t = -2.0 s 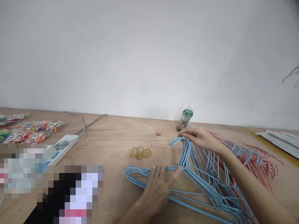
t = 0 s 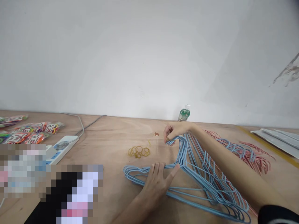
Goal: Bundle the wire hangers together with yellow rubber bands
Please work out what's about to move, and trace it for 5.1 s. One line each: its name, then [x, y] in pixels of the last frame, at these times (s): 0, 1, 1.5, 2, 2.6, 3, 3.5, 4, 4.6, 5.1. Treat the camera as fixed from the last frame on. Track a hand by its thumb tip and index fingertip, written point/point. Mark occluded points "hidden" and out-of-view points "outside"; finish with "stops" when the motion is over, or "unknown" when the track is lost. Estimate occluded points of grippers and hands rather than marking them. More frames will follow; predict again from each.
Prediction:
bundle of blue wire hangers: [181, 176] [181, 177] [178, 174] [173, 168] [169, 164] [168, 162] [160, 171] [159, 171] [159, 171] [152, 169]
left hand: [163, 179]/[178, 166] [165, 178]/[178, 165] [165, 183]/[174, 161] [156, 181]/[168, 156] [154, 169]/[162, 151] [165, 172]/[162, 149] [150, 169]/[153, 161] [158, 170]/[163, 166] [159, 171]/[165, 166] [149, 167]/[152, 165]
right hand: [168, 141]/[165, 143] [158, 140]/[157, 143] [151, 142]/[143, 143] [188, 145]/[184, 141] [184, 162]/[181, 161] [187, 165]/[181, 161] [180, 172]/[173, 167] [178, 176]/[172, 172] [181, 178]/[173, 173] [188, 171]/[188, 171]

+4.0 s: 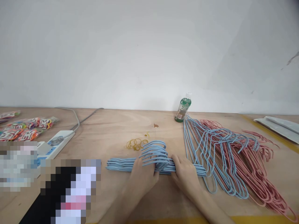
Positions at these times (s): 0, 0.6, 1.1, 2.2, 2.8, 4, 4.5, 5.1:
bundle of blue wire hangers: [157, 163] [158, 163] [152, 161] [238, 136] [249, 152] hidden [217, 145] [208, 146]
left hand: [156, 163]/[161, 158] [158, 164]/[164, 158] [148, 160]/[150, 158] [160, 163]/[161, 148] [168, 178]/[164, 160] [170, 180]/[164, 163] stops
right hand: [178, 167]/[171, 164] [181, 170]/[172, 164] [188, 162]/[188, 162] [241, 158]/[241, 161] [250, 172]/[255, 190] unknown

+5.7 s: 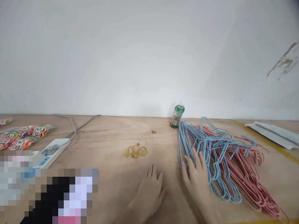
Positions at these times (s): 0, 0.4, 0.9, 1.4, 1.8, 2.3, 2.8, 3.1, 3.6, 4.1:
left hand: [165, 185]/[163, 173] [138, 157]/[127, 148] [137, 147]/[135, 141] [140, 143]/[141, 145] [146, 150]/[147, 155] [144, 147]/[144, 154] [144, 149]/[146, 151] [150, 153]/[151, 154] [150, 153]/[151, 155] [148, 154]/[148, 158]
right hand: [183, 165]/[183, 157] [155, 158]/[153, 147] [145, 147]/[143, 139] [151, 155]/[149, 149] [149, 154]/[148, 156] [154, 151]/[154, 156] [153, 151]/[153, 154] [153, 151]/[152, 154] [152, 151]/[152, 157] [150, 153]/[150, 160]

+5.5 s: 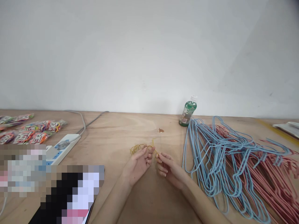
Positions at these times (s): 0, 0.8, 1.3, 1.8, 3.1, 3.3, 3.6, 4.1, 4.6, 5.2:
yellow rubber band: [156, 154] hidden hidden hidden hidden hidden hidden hidden hidden [146, 161]
left hand: [148, 149]/[148, 148] [142, 148]/[144, 142] [137, 147]/[140, 141] [136, 148]/[139, 142] [138, 149]/[141, 143] [138, 149]/[141, 144] stops
right hand: [160, 155]/[158, 159] [141, 185]/[144, 188] [142, 185]/[144, 185] [143, 179]/[142, 169] [144, 181]/[138, 179] [145, 182]/[138, 180] [145, 182]/[138, 181] [145, 181]/[139, 179] [145, 180]/[140, 179] [156, 172]/[150, 170]

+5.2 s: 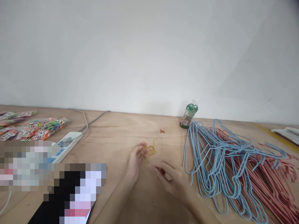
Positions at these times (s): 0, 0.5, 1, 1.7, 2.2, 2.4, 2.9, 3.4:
bundle of blue wire hangers: [215, 159] [215, 159] [215, 159] [214, 157] [220, 161] [223, 161] [229, 165] [230, 167]
left hand: [141, 147]/[145, 144] [148, 152]/[148, 150] [146, 149]/[146, 148] [168, 169]/[171, 170] [167, 171]/[170, 172] [167, 169]/[170, 172] [166, 172]/[169, 174] [167, 173]/[169, 177]

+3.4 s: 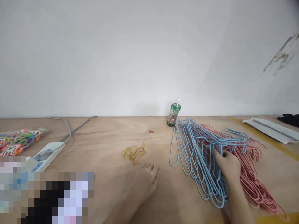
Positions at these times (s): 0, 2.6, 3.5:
bundle of blue wire hangers: [210, 157] [228, 178] [159, 195]
left hand: [157, 172]/[158, 175] [145, 158]/[148, 153] [130, 199]/[141, 183]
right hand: [213, 149]/[216, 154] [229, 178]/[234, 187] [173, 192]/[158, 184]

